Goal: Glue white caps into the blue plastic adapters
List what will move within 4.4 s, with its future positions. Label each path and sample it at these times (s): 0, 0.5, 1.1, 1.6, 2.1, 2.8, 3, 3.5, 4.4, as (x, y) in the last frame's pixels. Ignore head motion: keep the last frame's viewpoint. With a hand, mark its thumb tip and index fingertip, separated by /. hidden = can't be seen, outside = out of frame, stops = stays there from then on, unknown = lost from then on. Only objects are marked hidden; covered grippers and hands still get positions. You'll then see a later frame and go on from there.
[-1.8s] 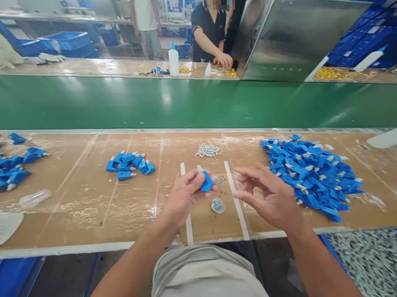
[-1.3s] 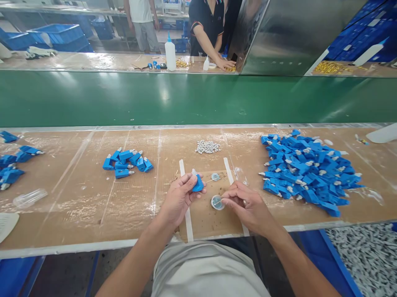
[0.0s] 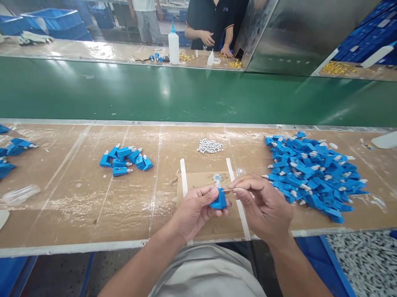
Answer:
blue plastic adapter: (218, 199) (218, 198) (203, 198) (197, 198) (204, 192) (218, 198) (216, 200) (214, 199) (221, 206)
thin wooden glue stick: (229, 191) (227, 190) (223, 173) (206, 180) hidden hidden hidden hidden hidden
small white cap: hidden hidden hidden hidden (225, 165) (234, 188) (226, 193) (220, 193) (230, 198)
left hand: (222, 189)/(229, 199) (222, 188)/(229, 199) (203, 187)/(212, 190) (197, 189)/(206, 191) (201, 182)/(211, 183) (217, 190)/(226, 185) (218, 196)/(222, 187) (219, 196)/(215, 191) (226, 198)/(218, 200)
right hand: (237, 190)/(237, 191) (237, 191)/(236, 194) (230, 170)/(229, 170) (222, 149)/(221, 154) (227, 163)/(221, 162) (236, 191)/(232, 191) (229, 196)/(226, 195) (222, 194)/(220, 197) (232, 196)/(213, 186)

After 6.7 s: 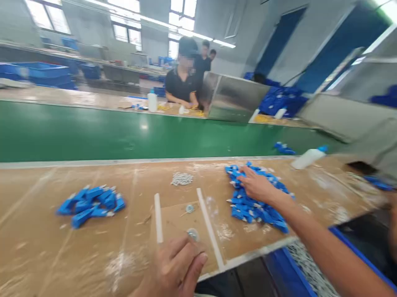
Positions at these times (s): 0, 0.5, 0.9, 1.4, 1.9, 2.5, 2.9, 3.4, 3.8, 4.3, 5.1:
blue plastic adapter: hidden (226, 197) (194, 204) (182, 219) (181, 225) (192, 233) (192, 230) (192, 230) (185, 229) (178, 224) (174, 223)
thin wooden glue stick: hidden hidden hidden (199, 235) (201, 235) (200, 220) (199, 219) (198, 220) (207, 225) (188, 213) (188, 213)
left hand: (202, 256)/(212, 256) (213, 208)/(217, 194) (196, 201)/(202, 200) (183, 212)/(189, 208) (180, 217)/(189, 216) (192, 223)/(200, 233) (191, 220)/(201, 227) (190, 220)/(198, 231) (184, 221)/(193, 225) (177, 218)/(186, 218) (174, 215)/(180, 216)

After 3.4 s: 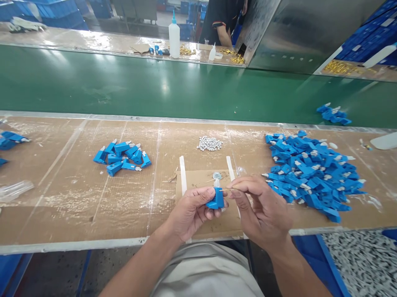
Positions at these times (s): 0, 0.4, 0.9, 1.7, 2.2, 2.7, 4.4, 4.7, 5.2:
blue plastic adapter: (216, 198) (208, 194) (199, 189) (195, 186) (218, 186) (221, 192) (216, 189) (206, 187) (212, 204)
thin wooden glue stick: (227, 190) (236, 196) (210, 177) stops
small white cap: hidden hidden hidden (217, 144) (230, 178) (228, 181) (222, 182) (210, 179) hidden
left hand: (216, 188)/(223, 200) (207, 186)/(217, 192) (198, 182)/(208, 183) (195, 179)/(202, 181) (216, 176)/(226, 181) (221, 181)/(226, 184) (215, 178)/(223, 185) (208, 181)/(220, 184) (208, 184)/(209, 198)
right hand: (234, 193)/(231, 195) (244, 198)/(242, 197) (230, 157)/(229, 159) (217, 146)/(219, 150) (232, 176)/(230, 181) (231, 180)/(228, 187) (229, 180)/(217, 172) (236, 180)/(216, 173) (222, 198)/(208, 186)

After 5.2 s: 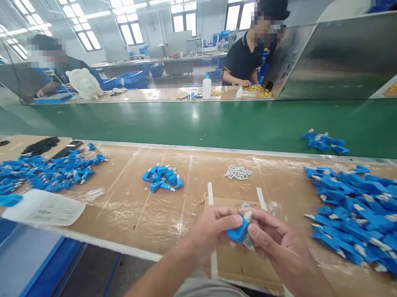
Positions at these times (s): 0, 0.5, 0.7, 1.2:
left hand: (235, 209)/(236, 224) (169, 178)/(166, 171) (189, 192)/(189, 181) (226, 212)/(230, 205)
right hand: (249, 225)/(236, 213) (311, 199)/(298, 194) (358, 185)/(348, 182) (305, 171)/(308, 167)

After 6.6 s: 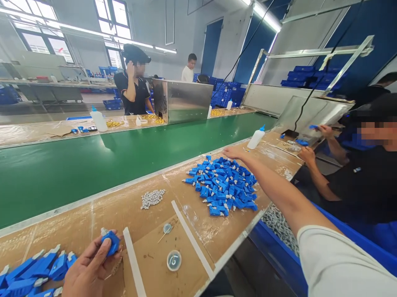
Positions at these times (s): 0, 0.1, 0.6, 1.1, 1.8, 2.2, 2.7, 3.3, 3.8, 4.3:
blue plastic adapter: (110, 242) (107, 244) (122, 259) (136, 271) (135, 268) (135, 266) (136, 269) (145, 265) (166, 264) (167, 265)
thin wooden glue stick: (163, 237) (163, 237) (163, 237) (163, 247) (173, 257) (174, 261) (175, 267) (175, 263) (173, 245) (170, 248)
left hand: (116, 239)/(111, 235) (113, 238)/(109, 235) (122, 258)/(126, 248) (134, 265)/(138, 258) (133, 264)/(137, 258) (134, 262)/(137, 255) (136, 262)/(140, 258) (143, 258)/(149, 255) (162, 255)/(173, 257) (162, 254)/(173, 261)

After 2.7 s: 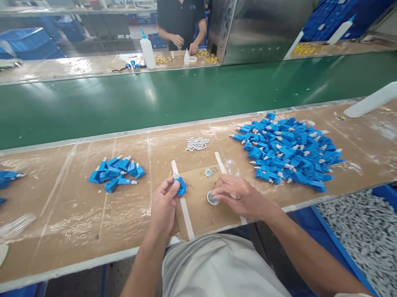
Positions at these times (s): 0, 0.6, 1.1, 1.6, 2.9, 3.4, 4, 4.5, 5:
blue plastic adapter: (180, 186) (187, 186) (209, 191) (209, 193) (209, 195) (199, 192) (178, 187) (177, 189) (176, 189)
thin wooden glue stick: (212, 196) (213, 194) (221, 180) (216, 182) (215, 191) (223, 194) (201, 180) stops
left hand: (180, 181)/(182, 180) (188, 180)/(191, 180) (206, 184)/(215, 189) (206, 184)/(214, 192) (208, 188)/(218, 191) (197, 187)/(205, 186) (174, 181)/(181, 180) (173, 182)/(180, 183) (172, 182)/(179, 183)
right hand: (217, 197)/(213, 200) (221, 191)/(216, 197) (232, 176)/(227, 176) (225, 178)/(221, 177) (225, 192)/(216, 191) (230, 191)/(222, 189) (193, 153)/(191, 154) (184, 151)/(186, 154) (183, 151)/(183, 154)

